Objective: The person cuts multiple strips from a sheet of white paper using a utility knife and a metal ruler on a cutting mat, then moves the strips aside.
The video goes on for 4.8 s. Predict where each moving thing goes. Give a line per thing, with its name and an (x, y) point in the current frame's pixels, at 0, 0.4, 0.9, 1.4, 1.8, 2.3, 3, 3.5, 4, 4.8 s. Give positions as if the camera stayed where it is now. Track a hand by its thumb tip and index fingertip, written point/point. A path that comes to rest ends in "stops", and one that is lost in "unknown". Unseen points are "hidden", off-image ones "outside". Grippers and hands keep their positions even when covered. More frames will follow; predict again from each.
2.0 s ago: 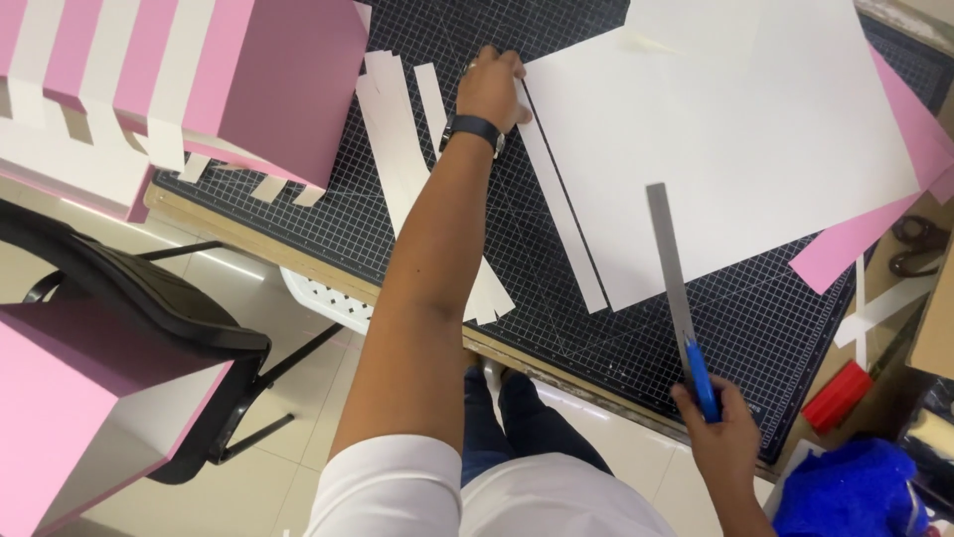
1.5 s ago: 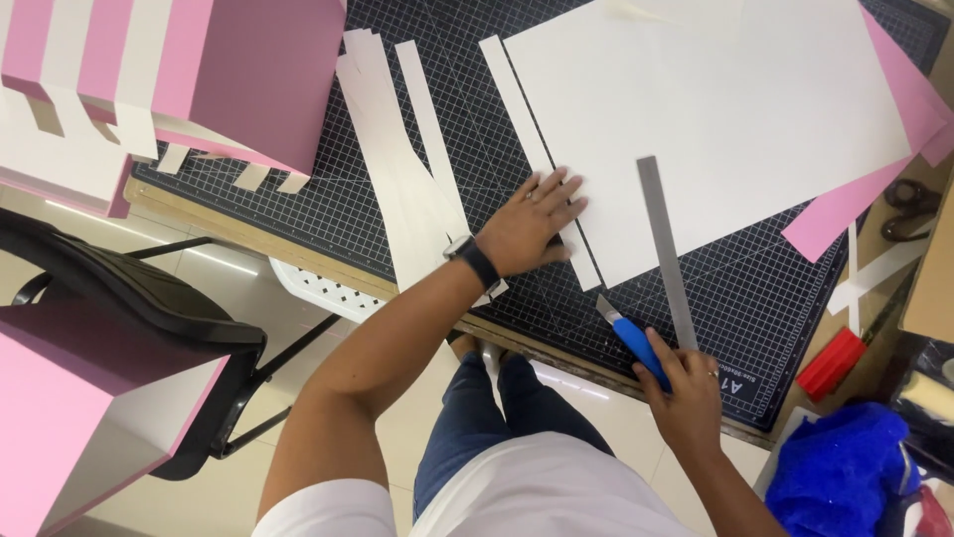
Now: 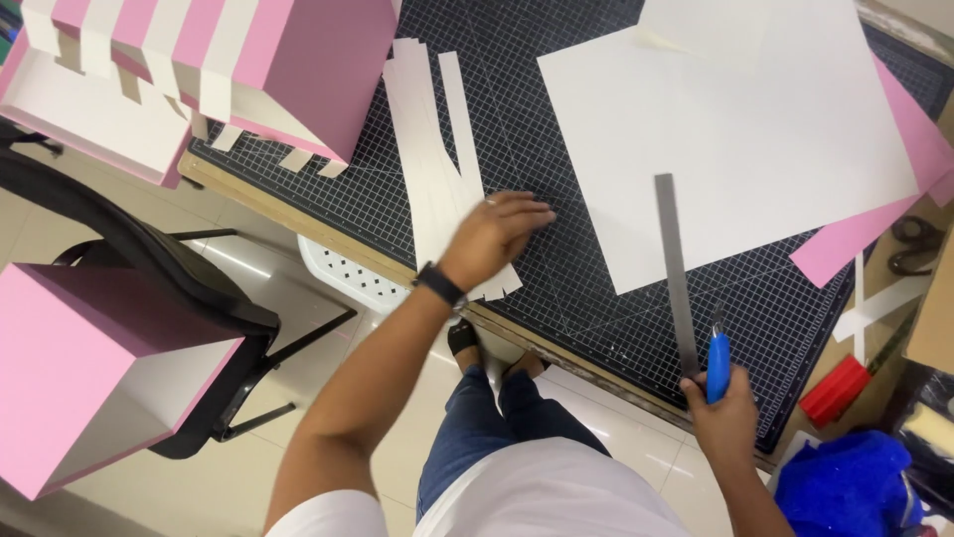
metal ruler: (677, 286) (670, 287) (677, 303) (677, 299) (678, 314) (724, 402) (686, 369) (681, 333) (613, 220) (568, 215)
blue utility knife: (718, 361) (717, 360) (750, 370) (761, 373) (761, 387) (804, 490) (770, 461) (778, 429) (699, 292) (619, 296)
large white paper sheet: (724, 131) (724, 131) (737, 126) (737, 117) (727, 115) (730, 118) (730, 129) (703, 176) (701, 184) (714, 182)
left hand: (535, 229)/(554, 218) (615, 236)/(635, 213) (575, 113)/(546, 20) (577, 108)/(548, 36) (587, 118)/(611, 83) (651, 296)/(656, 210) (647, 291)/(651, 211) (611, 337)/(620, 268) (583, 261)/(588, 223) (581, 216)/(574, 161)
right hand: (684, 382)/(704, 378) (678, 376)/(703, 374) (694, 383)/(714, 380) (700, 387)/(724, 379) (707, 399)/(729, 384) (743, 493)/(764, 476) (707, 464)/(727, 448) (710, 432)/(732, 419) (639, 308)/(661, 291) (587, 325)/(617, 308)

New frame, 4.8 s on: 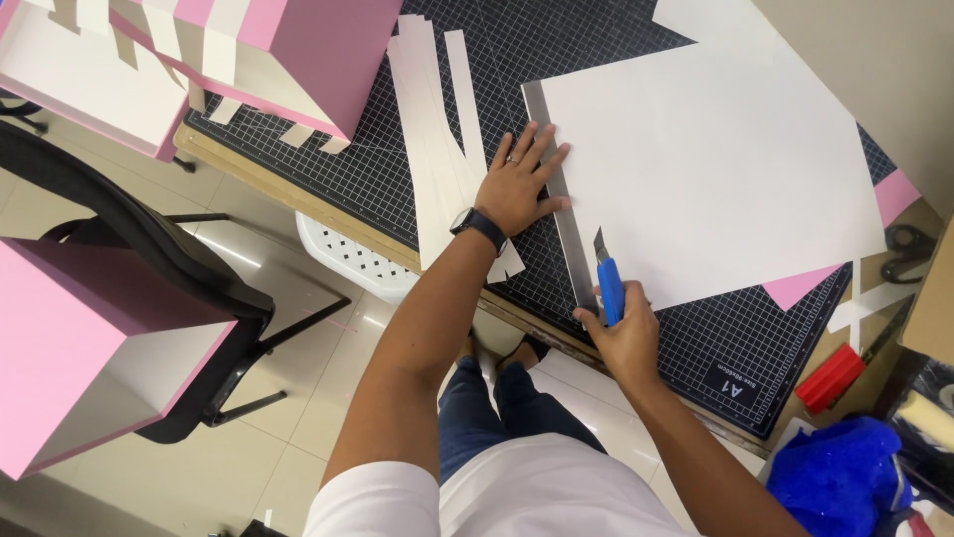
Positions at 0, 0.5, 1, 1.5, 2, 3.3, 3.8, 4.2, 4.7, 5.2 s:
blue utility knife: (610, 283) (621, 302) stops

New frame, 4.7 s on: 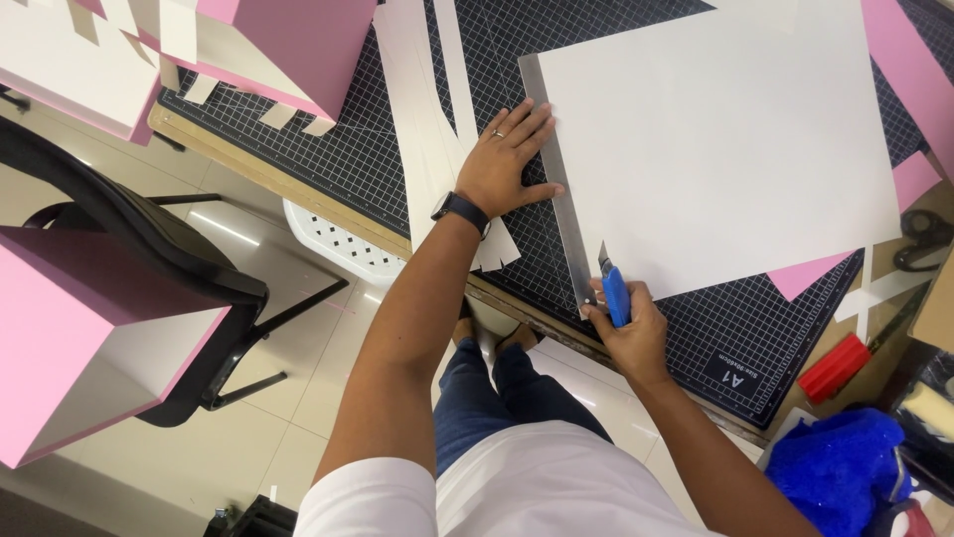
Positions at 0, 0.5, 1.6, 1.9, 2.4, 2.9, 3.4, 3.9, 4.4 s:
blue utility knife: (614, 291) (614, 290) (613, 289) (614, 290) (613, 287) (610, 290) (641, 233) (568, 108) (556, 107)
left hand: (562, 189)/(555, 117) (562, 189)/(555, 117) (563, 195)/(547, 136) (570, 219)/(549, 138) (571, 233)/(549, 139) (562, 242)/(544, 145) stops
right hand: (583, 308)/(602, 287) (582, 308)/(601, 286) (578, 308)/(605, 292) (579, 310)/(605, 292) (577, 307)/(606, 289) (572, 307)/(602, 290) (614, 249)/(626, 245) (561, 136)/(578, 83) (553, 137)/(559, 88)

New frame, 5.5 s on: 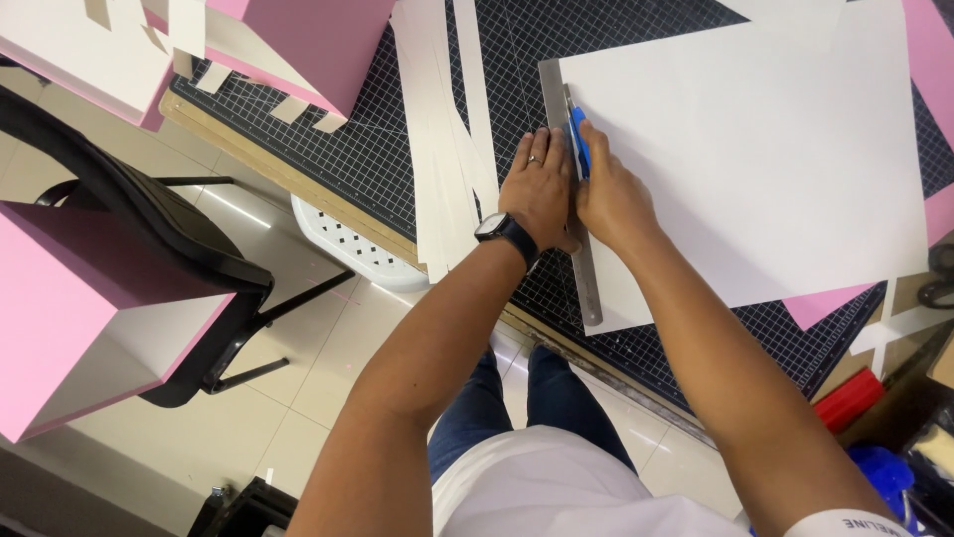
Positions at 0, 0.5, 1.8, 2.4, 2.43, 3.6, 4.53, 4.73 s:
blue utility knife: (578, 139) (594, 212) (621, 389) (678, 349) (676, 329) (644, 386) (662, 370) (660, 352)
white paper strip: hidden hidden hidden hidden hidden (574, 190) (571, 177) (615, 76)
left hand: (577, 250)/(567, 150) (575, 250)/(567, 151) (580, 253)/(568, 142) (574, 139)/(555, 118) (562, 119)/(557, 98) (580, 272)/(603, 212) (619, 252)/(630, 245) (665, 100)/(655, 113)
right hand: (585, 181)/(581, 124) (598, 258)/(597, 201) (624, 436)/(626, 382) (638, 354)/(652, 362) (626, 340)/(646, 347) (640, 410)/(662, 377) (640, 386)/(664, 365) (614, 360)/(642, 359)

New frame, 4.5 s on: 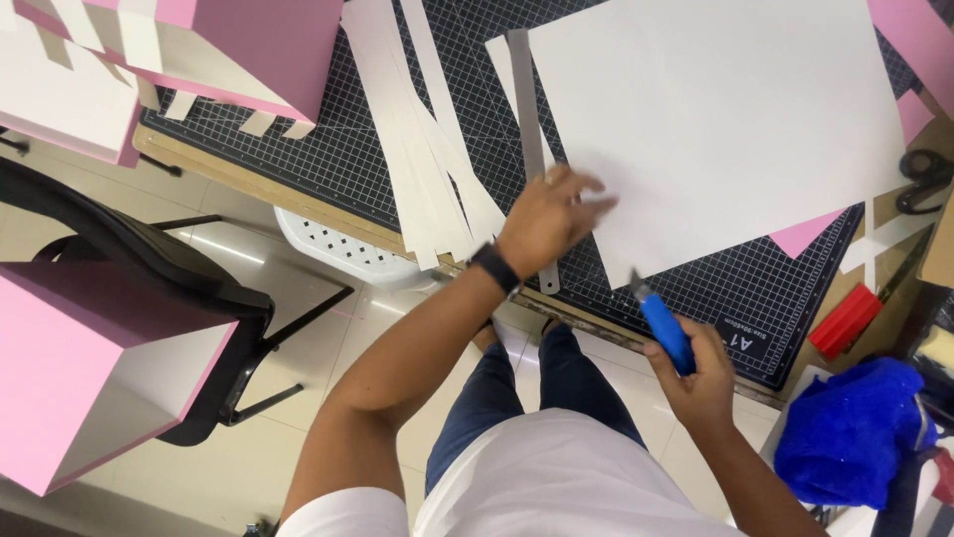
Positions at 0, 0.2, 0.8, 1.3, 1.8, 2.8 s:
metal ruler: (534, 161) (534, 161) (513, 147) (528, 175) (540, 184) (533, 201)
blue utility knife: (663, 325) (659, 308) (585, 196) (589, 250) (611, 268) (610, 285)
white paper strip: (540, 149) (558, 34) (549, 7) outside (417, 99) (420, 130)
left hand: (601, 216)/(610, 207) (612, 51)/(605, 66) (472, 13)/outside (543, 53)/outside (440, 173)/(417, 133) (575, 296)/(561, 270)
right hand: (645, 345)/(665, 320) (615, 323)/(642, 318) (537, 235)/(579, 216) (551, 276)/(595, 261) (579, 302)/(614, 284) (582, 315)/(617, 291)

